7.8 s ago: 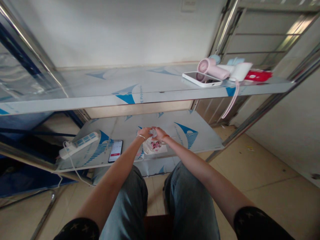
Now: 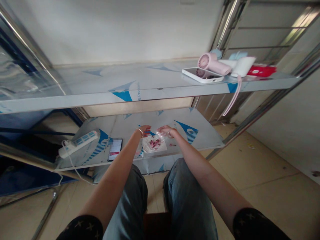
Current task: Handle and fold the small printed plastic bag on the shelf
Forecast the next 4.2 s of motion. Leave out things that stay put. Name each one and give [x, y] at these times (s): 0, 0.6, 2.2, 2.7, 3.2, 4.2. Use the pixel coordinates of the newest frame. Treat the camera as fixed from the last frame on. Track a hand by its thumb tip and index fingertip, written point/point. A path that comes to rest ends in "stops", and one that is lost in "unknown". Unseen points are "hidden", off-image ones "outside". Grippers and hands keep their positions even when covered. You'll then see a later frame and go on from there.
small clear plastic bag: [159, 133] [152, 136] [151, 130] stops
right hand: [159, 132]/[156, 132] [152, 132]/[152, 131] [154, 128]/[154, 129] unknown

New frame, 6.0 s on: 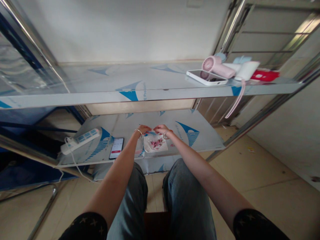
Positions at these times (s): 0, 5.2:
small clear plastic bag: [153, 133] [168, 127]
left hand: [151, 130]/[152, 131] [147, 136]/[145, 138]
right hand: [155, 131]/[154, 131] [163, 138]/[163, 131]

